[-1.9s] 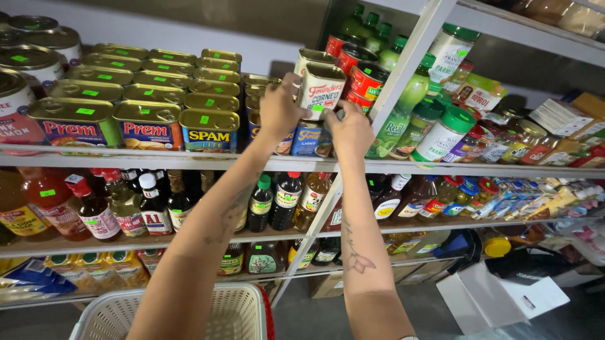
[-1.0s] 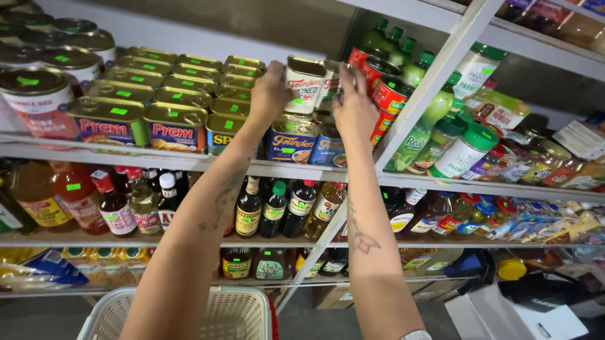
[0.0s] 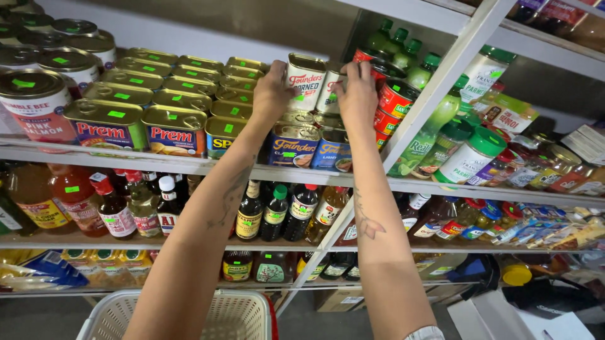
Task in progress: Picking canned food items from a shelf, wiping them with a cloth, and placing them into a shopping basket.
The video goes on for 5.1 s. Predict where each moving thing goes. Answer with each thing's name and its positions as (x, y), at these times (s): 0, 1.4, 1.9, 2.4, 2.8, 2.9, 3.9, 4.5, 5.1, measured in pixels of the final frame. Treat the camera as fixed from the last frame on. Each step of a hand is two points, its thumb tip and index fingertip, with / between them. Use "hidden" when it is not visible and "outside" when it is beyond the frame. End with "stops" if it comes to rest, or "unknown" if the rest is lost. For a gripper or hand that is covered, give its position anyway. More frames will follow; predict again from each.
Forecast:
white Founders corned beef can: (332, 91) (333, 97) (333, 92) (333, 91) (334, 94) (334, 95) (335, 96) (340, 101) (340, 101)
blue SPAM can: (224, 138) (224, 138) (224, 138) (224, 138) (224, 138) (224, 138) (224, 138) (241, 153) (223, 158)
dark gray cloth: hidden hidden hidden hidden hidden hidden (358, 107) (268, 155) (291, 153)
left hand: (296, 93)/(287, 72) (299, 99)/(287, 77) (301, 95)/(291, 73) (302, 96)/(292, 73) (301, 101)/(291, 76) (301, 103)/(289, 76) (313, 87)/(314, 57) (233, 142)/(230, 120) (208, 158)/(213, 142)
right hand: (338, 88)/(345, 72) (333, 95)/(345, 78) (333, 90)/(345, 76) (343, 82)/(345, 80) (344, 82)/(345, 80) (346, 80)/(347, 79) (341, 94)/(346, 79) (270, 152)/(270, 141) (262, 169)/(254, 155)

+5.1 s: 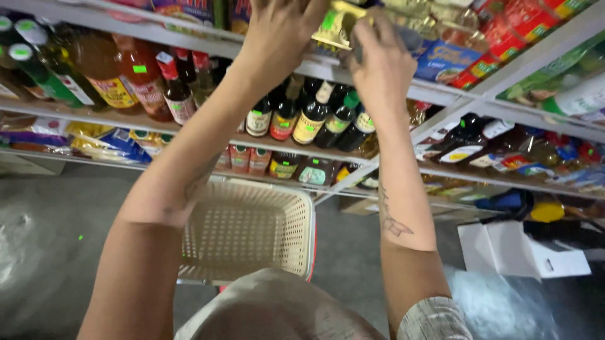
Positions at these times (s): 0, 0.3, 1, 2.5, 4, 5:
blue SPAM can: (336, 26) (392, 108) (277, 266) (275, 251) stops
blue SPAM can: hidden hidden hidden outside (278, 251) (268, 268)
dark gray cloth: (402, 40) (415, 136) (313, 279) hidden (315, 266) (344, 49)
right hand: (357, 57)/(356, 35) (377, 125)/(423, 89) (284, 266)/(288, 261) (363, 35)/outside (291, 255)/(293, 261) (360, 0)/outside

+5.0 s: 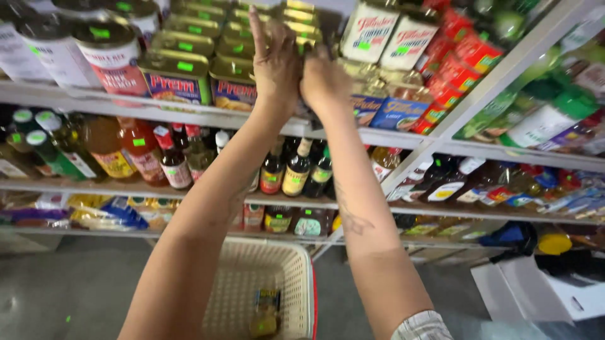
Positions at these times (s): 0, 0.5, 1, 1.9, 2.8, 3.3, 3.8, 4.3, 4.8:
blue SPAM can: (302, 64) (304, 76) (333, 187) (272, 297) hidden hidden hidden hidden hidden
blue SPAM can: (303, 33) (303, 33) hidden hidden (300, 33) (301, 32) (329, 147) (273, 292) (281, 307)
dark gray cloth: (310, 111) (343, 114) (352, 209) (307, 302) (295, 89) (294, 75) (334, 183) (318, 305) (317, 312)
left hand: (287, 59)/(285, 50) (294, 49)/(294, 53) (307, 188)/(319, 174) (268, 309)/(268, 290) (284, 30)/(282, 29) (299, 19)/(305, 12) unknown
right hand: (317, 77)/(314, 68) (311, 66)/(322, 62) (314, 204)/(353, 168) (282, 294)/(283, 288) (286, 55)/(309, 27) (308, 47)/(316, 26) (308, 159)/(341, 128) (284, 299)/(285, 283) (293, 302)/(290, 293)

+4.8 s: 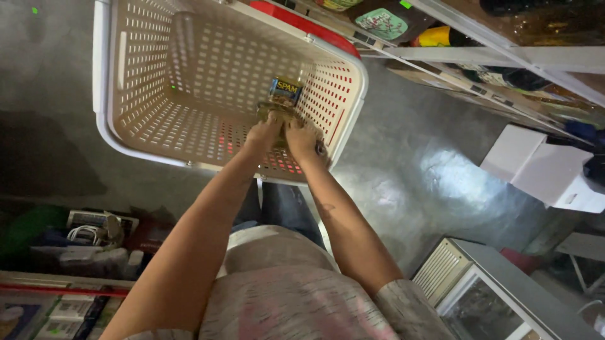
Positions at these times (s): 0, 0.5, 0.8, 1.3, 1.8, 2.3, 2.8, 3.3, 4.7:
dark gray cloth: (320, 148) (314, 149) (352, 88) hidden hidden hidden hidden hidden (275, 102)
left hand: (271, 136)/(278, 119) (258, 129)/(265, 102) (268, 121)/(272, 101) unknown
right hand: (297, 130)/(297, 119) (296, 122)/(293, 111) (292, 119)/(300, 110) unknown

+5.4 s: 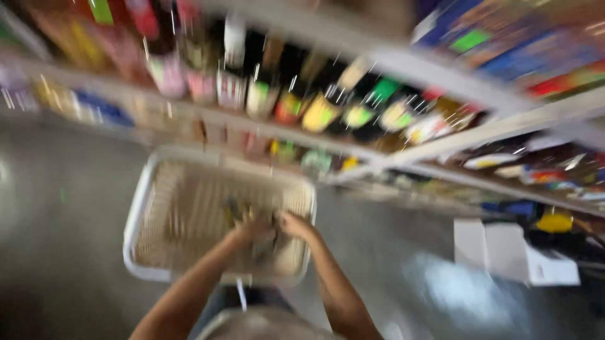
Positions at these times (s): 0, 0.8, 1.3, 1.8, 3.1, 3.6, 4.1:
blue SPAM can: hidden outside outside (476, 22) (280, 209) (291, 215) (291, 215)
dark gray cloth: (274, 238) (274, 238) (274, 238) (274, 238) (274, 238) (259, 210) (243, 219)
left hand: (275, 230)/(268, 227) outside outside (369, 98)/outside (234, 219)/(232, 219) (242, 216)/(240, 207) (243, 213)/(250, 201)
right hand: (279, 216)/(281, 214) outside outside (435, 42)/(539, 10) (272, 209)/(276, 199) (262, 224)/(260, 223) (256, 218)/(258, 219)

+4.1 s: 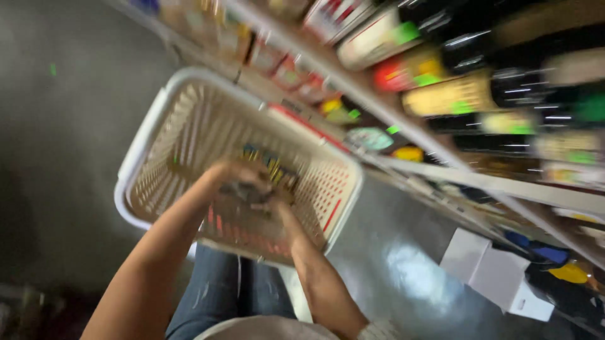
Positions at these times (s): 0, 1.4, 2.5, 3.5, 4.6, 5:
dark gray cloth: (251, 193) outside outside outside hidden hidden
left hand: (258, 192)/(267, 179) outside outside outside unknown
right hand: (261, 190)/(261, 190) outside outside outside outside outside

